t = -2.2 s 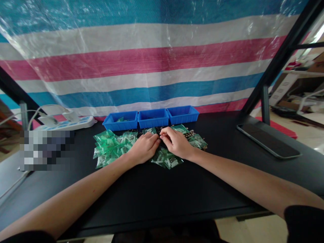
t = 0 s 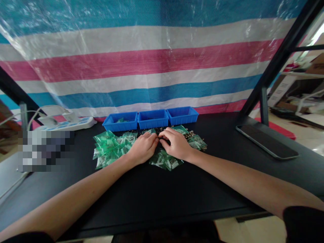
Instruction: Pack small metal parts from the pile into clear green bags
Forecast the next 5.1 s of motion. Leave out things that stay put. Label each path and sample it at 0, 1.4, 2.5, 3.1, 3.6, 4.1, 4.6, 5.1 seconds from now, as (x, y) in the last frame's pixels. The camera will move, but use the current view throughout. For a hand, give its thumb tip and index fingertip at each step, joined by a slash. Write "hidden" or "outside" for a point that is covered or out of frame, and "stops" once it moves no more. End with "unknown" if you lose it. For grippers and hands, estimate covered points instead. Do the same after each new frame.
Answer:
small metal part: hidden hidden hidden (161, 136) (160, 135) (165, 126) hidden hidden
right hand: (162, 140)/(159, 139) (161, 138)/(159, 140) (162, 138)/(161, 140) (161, 137)/(160, 136) (162, 137)/(160, 138) (166, 125)/(165, 127) (168, 136)/(168, 137) (165, 140)/(166, 142)

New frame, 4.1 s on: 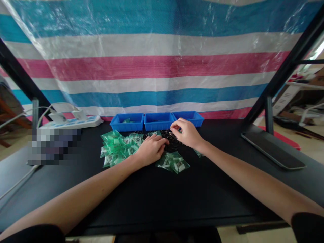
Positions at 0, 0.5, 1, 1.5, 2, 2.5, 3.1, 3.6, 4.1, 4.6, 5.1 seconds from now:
right hand: (172, 127)/(172, 130) (174, 139)/(173, 140) (170, 142)/(171, 145) (172, 144)/(172, 147) (171, 143)/(172, 146) (170, 145)/(173, 147) (170, 145)/(171, 146) (169, 143)/(169, 145) (169, 144)/(170, 146) (169, 146)/(169, 149) (169, 147)/(170, 149)

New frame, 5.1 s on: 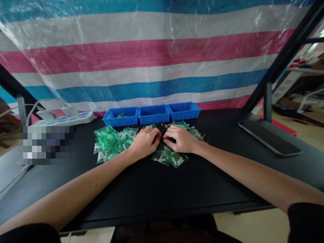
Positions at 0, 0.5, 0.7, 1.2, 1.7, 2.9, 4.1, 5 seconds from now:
left hand: (158, 137)/(159, 138) (158, 137)/(160, 139) (158, 138)/(160, 139) (158, 137)/(160, 139) (158, 137)/(160, 139) (159, 137)/(159, 137) (161, 138)/(167, 123) (161, 138)/(166, 126)
right hand: (164, 140)/(165, 142) (164, 139)/(164, 142) (164, 139)/(165, 142) (164, 140)/(165, 142) (164, 139)/(166, 141) (164, 137)/(167, 139) (171, 125)/(171, 130) (169, 128)/(169, 132)

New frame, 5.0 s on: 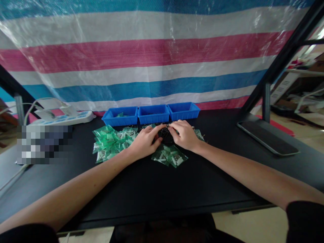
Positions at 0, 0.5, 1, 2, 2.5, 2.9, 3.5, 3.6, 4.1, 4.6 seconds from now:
left hand: (160, 138)/(166, 126) (161, 139)/(166, 126) (161, 139)/(166, 126) (161, 138)/(166, 128) (160, 138)/(164, 127) (160, 137)/(160, 136) (160, 135)/(159, 137) (159, 133)/(158, 135) (159, 134)/(160, 135) (159, 135)/(161, 134)
right hand: (169, 127)/(169, 131) (170, 128)/(168, 131) (170, 128)/(169, 132) (169, 129)/(167, 133) (168, 130)/(167, 133) (164, 135)/(166, 138) (164, 135)/(165, 138) (164, 135)/(165, 137) (164, 134)/(164, 136) (163, 137)/(164, 138)

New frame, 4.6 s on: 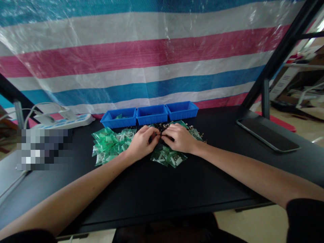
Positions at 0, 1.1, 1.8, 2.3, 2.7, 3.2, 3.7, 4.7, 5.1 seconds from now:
left hand: (157, 136)/(159, 135) (156, 133)/(156, 133) (157, 134)/(158, 134) (157, 134)/(157, 136) (158, 135)/(157, 138) (157, 135)/(157, 138) (158, 137)/(157, 140) (159, 137)/(158, 144) (159, 137)/(157, 144)

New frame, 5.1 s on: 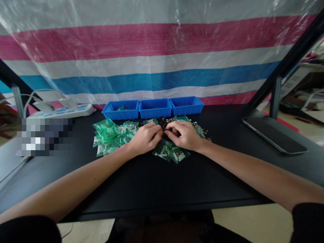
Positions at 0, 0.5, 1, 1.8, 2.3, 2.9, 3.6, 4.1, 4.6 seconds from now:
right hand: (166, 131)/(166, 131) (165, 131)/(164, 132) (166, 132)/(165, 134) (166, 131)/(159, 123) (167, 132)/(159, 123) (168, 130)/(160, 125) (166, 130)/(162, 127) (165, 131)/(163, 130) (165, 131)/(164, 131)

